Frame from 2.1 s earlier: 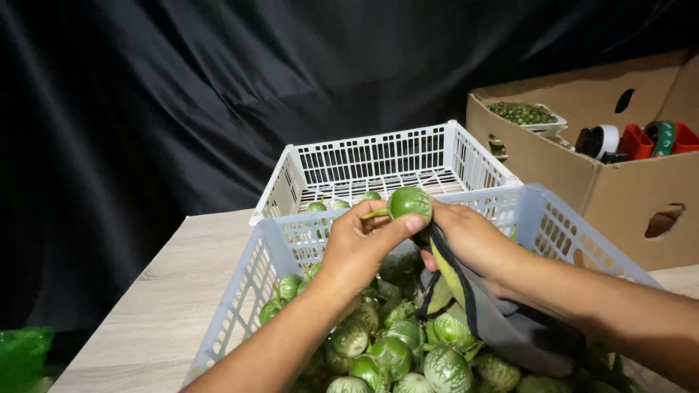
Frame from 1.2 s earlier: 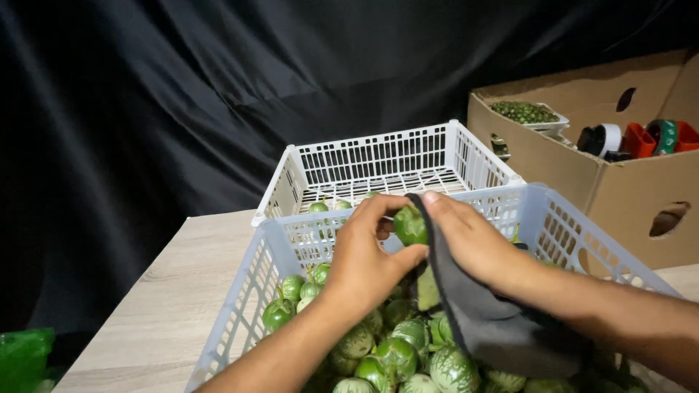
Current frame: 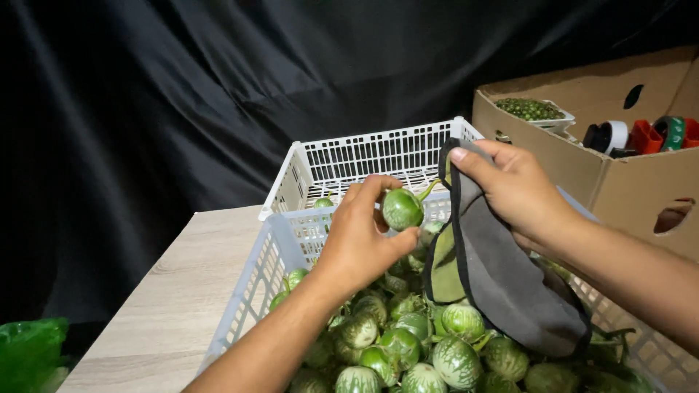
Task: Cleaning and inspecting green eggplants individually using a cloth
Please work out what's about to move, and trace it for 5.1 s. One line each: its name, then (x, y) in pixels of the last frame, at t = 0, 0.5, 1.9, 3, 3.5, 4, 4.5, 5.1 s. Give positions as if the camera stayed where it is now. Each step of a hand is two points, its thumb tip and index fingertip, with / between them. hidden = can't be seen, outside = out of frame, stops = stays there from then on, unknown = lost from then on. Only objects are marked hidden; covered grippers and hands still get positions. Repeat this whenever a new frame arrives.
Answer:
round green striped eggplant: (402, 209) (349, 180) (418, 228) (429, 214) (422, 197) (414, 210) (415, 215) (411, 202)
grey and green cloth: (494, 265) (488, 264) (499, 307) (501, 285) (497, 270) (497, 275) (491, 277) (487, 283)
left hand: (415, 234)/(396, 187) (357, 171)/(343, 175) (439, 243)/(416, 207) (443, 243)/(416, 193) (412, 201)/(421, 199) (423, 209)/(417, 212) (398, 190)/(413, 200) (423, 213)/(408, 183)
right hand: (447, 152)/(442, 153) (450, 149)/(436, 165) (419, 203)/(399, 200) (442, 172)/(434, 175) (450, 174)/(446, 158) (427, 183)/(433, 185) (437, 170)/(431, 178) (427, 186)/(411, 182)

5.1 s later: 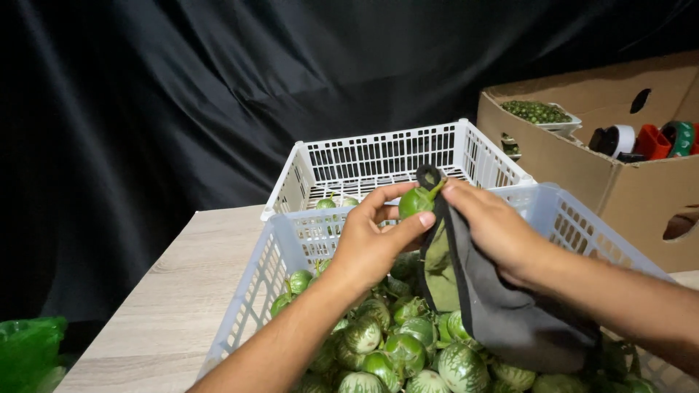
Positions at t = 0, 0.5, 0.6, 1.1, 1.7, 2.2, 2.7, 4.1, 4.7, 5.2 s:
round green striped eggplant: (416, 205) (436, 225) (440, 228) (426, 200) (423, 211) (462, 220) (440, 205) (401, 215) (362, 171) hidden
grey and green cloth: (494, 289) (510, 297) (512, 298) (500, 273) (498, 297) (517, 293) (512, 298) (519, 328) (519, 330) (508, 316)
left hand: (428, 217)/(413, 186) (449, 255)/(433, 200) (450, 256)/(435, 203) (429, 217)/(408, 178) (433, 235)/(414, 190) (457, 248)/(449, 191) (443, 232)/(419, 189) (384, 186)/(405, 225) (355, 157)/(359, 186) (328, 198)/(325, 183)
right hand: (433, 190)/(416, 185) (446, 185)/(427, 186) (446, 186)/(429, 189) (459, 150)/(437, 155) (440, 190)/(415, 177) (450, 174)/(445, 204) (460, 165)/(433, 229) (417, 269)/(440, 300) (416, 280)/(446, 299) (418, 284)/(457, 298)

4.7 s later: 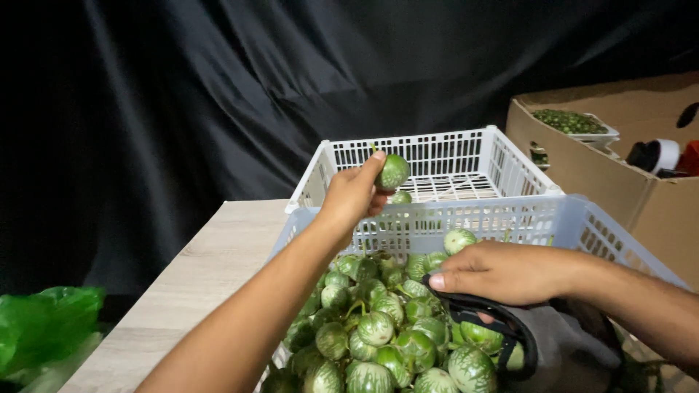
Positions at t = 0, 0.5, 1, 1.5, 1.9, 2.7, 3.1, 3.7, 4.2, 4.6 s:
round green striped eggplant: hidden hidden hidden hidden hidden (432, 168) (442, 187) (454, 208) (450, 206) (457, 205)
grey and green cloth: (541, 341) (529, 325) (528, 323) (530, 306) (525, 294) (522, 262) (524, 283) (524, 289) (525, 281) (524, 300)
left hand: (384, 157)/(386, 186) (354, 196)/(351, 181) (354, 216)/(350, 223) (349, 204)/(348, 211) (375, 234)/(367, 226) (442, 178)/(429, 163) (462, 204)/(434, 174) (468, 230)/(450, 193) (454, 233)/(444, 186) (470, 226)/(445, 186)
right hand: (436, 282)/(466, 303) (439, 285)/(477, 302) (449, 280)/(481, 303) (491, 240)/(461, 234) (489, 213)/(483, 219) (512, 141)/(514, 149) (471, 184)/(460, 168) (467, 178)/(463, 179) (498, 162)/(493, 162) (488, 179)/(456, 157)

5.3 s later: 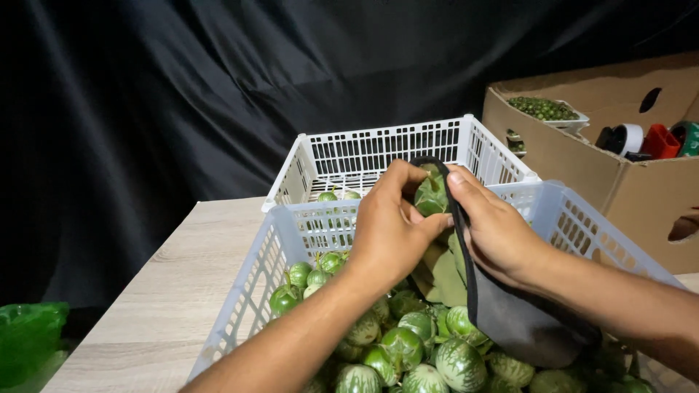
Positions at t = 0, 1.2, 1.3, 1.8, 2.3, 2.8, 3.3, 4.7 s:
round green striped eggplant: (431, 195) (453, 195) (450, 195) (451, 211) (464, 215) (455, 196) (442, 207) (470, 202)
grey and green cloth: (499, 289) (508, 284) (506, 284) (506, 289) (506, 285) (502, 278) (500, 291) (513, 284)
left hand: (448, 224)/(424, 185) (460, 214)/(434, 189) (460, 218)/(435, 183) (460, 239)/(442, 193) (458, 240)/(460, 186) (470, 214)/(435, 194) (453, 235)/(437, 187) (485, 232)/(464, 174)
right hand: (455, 181)/(432, 165) (469, 159)/(451, 193) (463, 159)/(441, 191) (459, 165)/(440, 189) (459, 170)/(456, 201) (471, 149)/(452, 173) (453, 171)/(438, 187) (452, 164)/(451, 187)

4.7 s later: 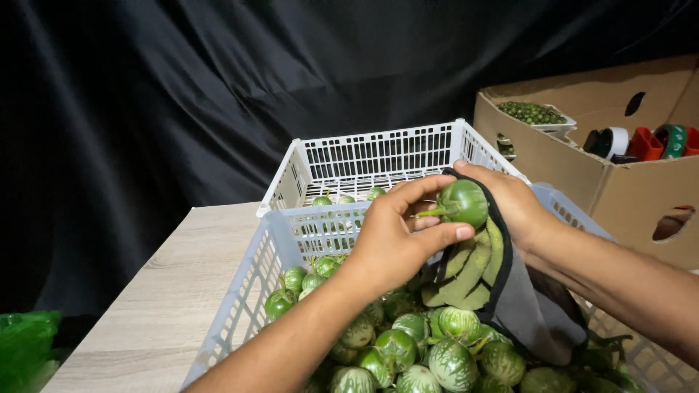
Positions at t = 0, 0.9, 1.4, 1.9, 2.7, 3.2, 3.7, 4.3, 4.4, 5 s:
round green striped eggplant: (462, 204) (431, 210) (443, 203) (438, 211) (431, 225) (460, 224) (462, 212) (442, 214) (444, 211) (421, 199)
grey and green cloth: (505, 284) (494, 297) (500, 286) (500, 292) (500, 307) (515, 289) (509, 282) (509, 290) (508, 286) (496, 272)
left hand: (476, 233)/(456, 176) (446, 235)/(421, 194) (453, 232)/(429, 180) (450, 239)/(430, 181) (445, 251)/(419, 209) (473, 262)/(454, 193) (461, 235)/(468, 183) (465, 236)/(445, 189) (465, 230)/(450, 184) (435, 206)/(417, 179)
right hand: (444, 167)/(444, 190) (441, 181)/(427, 194) (448, 169)/(432, 183) (449, 171)/(426, 188) (434, 196)/(433, 209) (447, 164)/(439, 201) (457, 166)/(444, 187) (449, 168)/(447, 182) (458, 166)/(458, 177) (467, 145)/(454, 151)

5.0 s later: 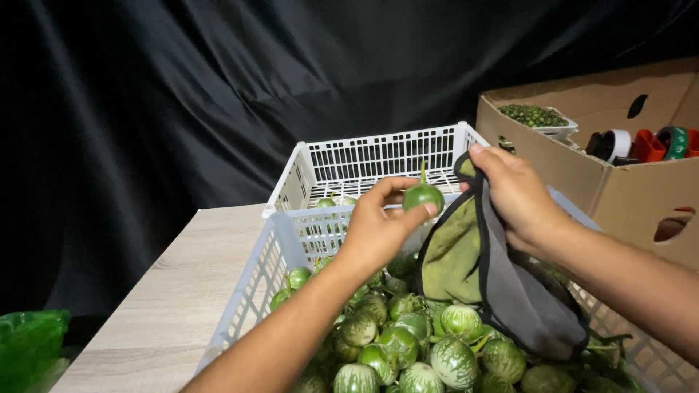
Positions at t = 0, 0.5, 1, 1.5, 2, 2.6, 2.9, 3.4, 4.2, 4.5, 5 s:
round green striped eggplant: (423, 201) (419, 192) (440, 189) (427, 181) (407, 193) (429, 187) (427, 186) (399, 173) (397, 186) (397, 177) (369, 183)
grey and green cloth: (497, 273) (490, 293) (494, 280) (486, 289) (485, 292) (494, 288) (493, 288) (495, 296) (497, 297) (498, 300) (499, 303)
left hand: (436, 208)/(418, 181) (423, 194)/(421, 204) (442, 197)/(433, 185) (433, 193)/(412, 184) (413, 201)/(388, 191) (416, 181)/(424, 191) (407, 175)/(414, 186) (375, 165)/(388, 164) (375, 160)/(397, 177) (375, 160)/(388, 169) (376, 186)/(361, 173)
right hand: (467, 148)/(455, 154) (432, 189)/(419, 159) (457, 169)/(438, 196) (442, 177)/(429, 179) (430, 198)/(412, 188) (450, 183)/(435, 192) (445, 184)/(429, 193) (428, 199)/(420, 211) (424, 212)/(422, 229) stops

